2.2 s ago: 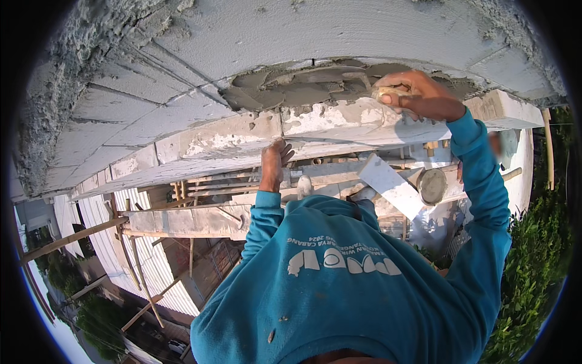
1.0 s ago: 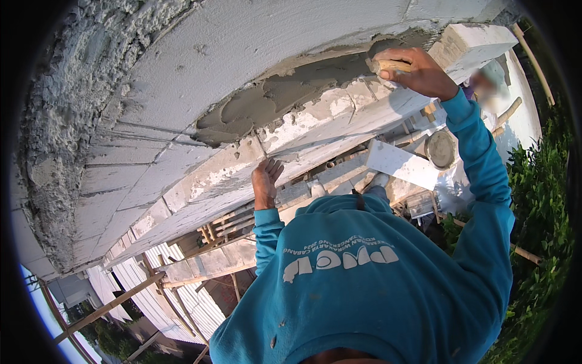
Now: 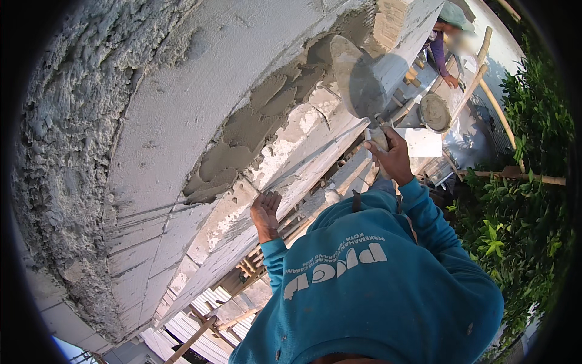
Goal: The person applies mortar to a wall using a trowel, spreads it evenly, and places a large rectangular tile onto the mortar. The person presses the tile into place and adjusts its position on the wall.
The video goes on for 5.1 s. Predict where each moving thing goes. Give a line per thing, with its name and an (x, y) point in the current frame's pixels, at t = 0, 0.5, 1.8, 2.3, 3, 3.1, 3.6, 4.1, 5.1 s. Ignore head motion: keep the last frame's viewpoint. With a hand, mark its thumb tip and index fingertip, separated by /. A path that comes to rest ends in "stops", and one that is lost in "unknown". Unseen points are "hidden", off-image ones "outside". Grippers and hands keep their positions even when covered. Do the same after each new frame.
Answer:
metal trowel with wooden handle: (364, 96) (312, 96) (345, 68) (363, 50) (336, 65) (343, 66) (309, 84) (279, 105) (442, 130)
left hand: (258, 196)/(263, 193) (257, 193)/(263, 192) (254, 193)/(260, 195) (252, 191)/(261, 192) (253, 190)/(260, 192) (253, 191)/(261, 193) (253, 190)/(262, 193) (254, 191)/(261, 190) (246, 203)/(234, 210)
right hand: (366, 146)/(370, 136) (294, 117)/(298, 128) (325, 80)/(326, 90) (335, 61)/(338, 72) (306, 93)/(310, 101) (317, 85)/(321, 93) (282, 113)/(288, 119) (275, 152)/(276, 144) (435, 148)/(441, 149)

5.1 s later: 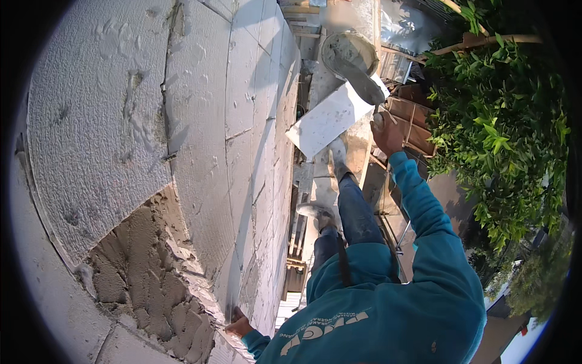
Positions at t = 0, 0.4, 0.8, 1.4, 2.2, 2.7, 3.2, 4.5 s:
metal trowel with wooden handle: (367, 91) (373, 61) (349, 64) (369, 70) (226, 206) (219, 214) (228, 233) (245, 186)
left hand: (236, 310)/(233, 319) (216, 326)/(219, 320) (216, 328)/(220, 323) (227, 311)/(226, 309) (233, 311)/(236, 297) (232, 305)/(234, 291) (233, 308)/(234, 294) (232, 310)/(236, 295)
right hand: (371, 125)/(379, 118) (376, 80)/(380, 76) (355, 75)/(358, 79) (366, 95)/(369, 97) (268, 235)/(261, 220) (278, 239)/(262, 229) (289, 242)/(259, 239) (286, 218)/(279, 203)

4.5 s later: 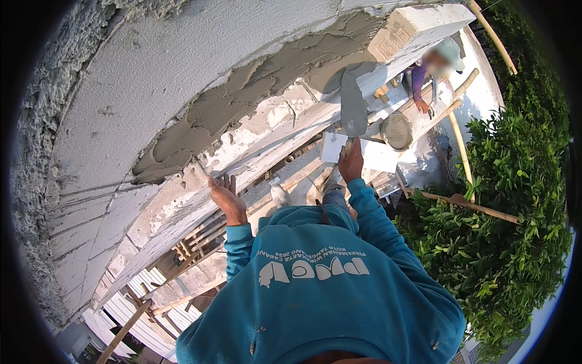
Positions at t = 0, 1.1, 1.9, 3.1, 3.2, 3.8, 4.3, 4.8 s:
metal trowel with wooden handle: (354, 111) (287, 150) (400, 159) (404, 142) (406, 143) (306, 136) (282, 148) (282, 144)
left hand: (210, 178)/(212, 177) (206, 179)/(212, 178) (173, 185)/(181, 188) (201, 162)/(200, 170) (200, 174)/(195, 179) (203, 188)/(220, 184) (198, 191)/(223, 179) (198, 190)/(222, 179)
right hand: (344, 149)/(356, 136) (300, 176)/(290, 184) (397, 172)/(403, 172) (396, 155)/(398, 159) (396, 159)/(398, 161) (330, 162)/(332, 147) (313, 171)/(310, 155) (320, 162)/(312, 143)

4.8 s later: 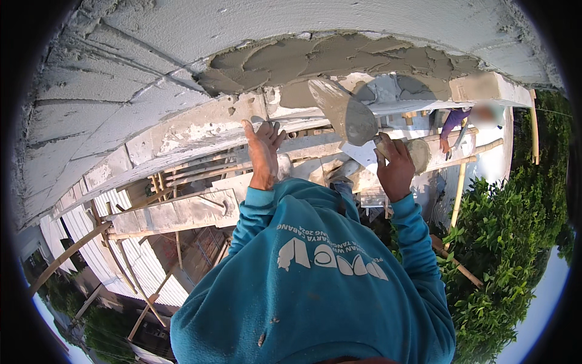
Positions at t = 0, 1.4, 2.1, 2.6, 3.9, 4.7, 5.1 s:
metal trowel with wooden handle: (353, 120) (331, 138) (307, 137) (313, 146) (404, 156) (413, 169) (411, 158)
left hand: (243, 123)/(265, 124) (242, 123)/(260, 125) (240, 125)/(268, 122) (235, 126)/(265, 124) (231, 116)/(250, 121) (193, 108)/(203, 121) (228, 105)/(240, 110)
right hand: (379, 153)/(383, 134) (339, 175)/(347, 160) (322, 169)/(327, 152) (328, 175)/(334, 160) (389, 181)/(400, 178) (408, 178)/(408, 181) (409, 166)/(406, 170)

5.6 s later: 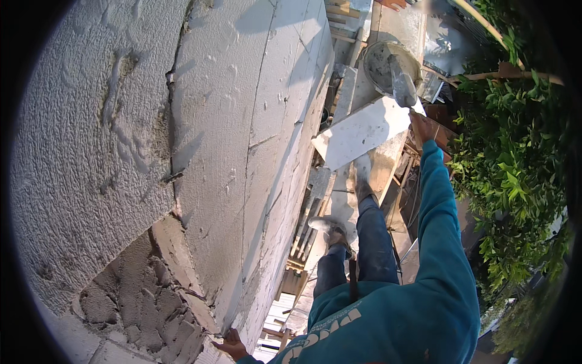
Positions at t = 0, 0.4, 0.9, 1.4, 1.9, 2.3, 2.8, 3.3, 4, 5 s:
metal trowel with wooden handle: (404, 89) (412, 84) (432, 104) (242, 301) (227, 311) (231, 325) (247, 309) (240, 320) (242, 318) (359, 205)
left hand: (210, 346)/(224, 332) (215, 342)/(228, 328) (222, 340)/(233, 324) (233, 340)/(238, 319) (237, 340)/(236, 318) (239, 337)/(239, 316) (243, 336)/(244, 317) (237, 337)/(240, 317) (233, 337)/(240, 316) (227, 340)/(235, 322)
right hand: (410, 108)/(407, 116) (418, 110)/(413, 117) (434, 142)/(426, 143) (289, 323)/(277, 311) (255, 314)/(232, 318) (263, 331)/(238, 334) (278, 312)/(261, 314) (279, 333)/(257, 332) (281, 327)/(257, 327) (377, 245)/(382, 231)

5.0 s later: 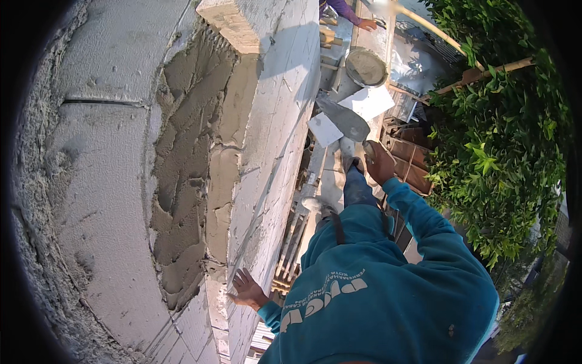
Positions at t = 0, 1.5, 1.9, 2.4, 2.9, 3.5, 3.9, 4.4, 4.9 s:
metal trowel with wooden handle: (349, 123) (359, 79) (371, 81) (377, 73) (385, 79) (285, 61) (286, 32) (289, 50) (290, 60)
left hand: (224, 296)/(233, 280) (205, 291)/(210, 284) (209, 285)/(213, 281) (216, 280)/(217, 277) (220, 277)/(221, 274) (232, 274)/(234, 264) (234, 272)/(233, 262) stops
right hand: (367, 157)/(369, 142) (355, 97)/(361, 99) (359, 96)/(364, 99) (367, 93)/(374, 96) (379, 106)/(384, 102) (309, 100)/(318, 101) (318, 57)/(326, 68) (324, 97)/(332, 86) (318, 98)/(327, 79)

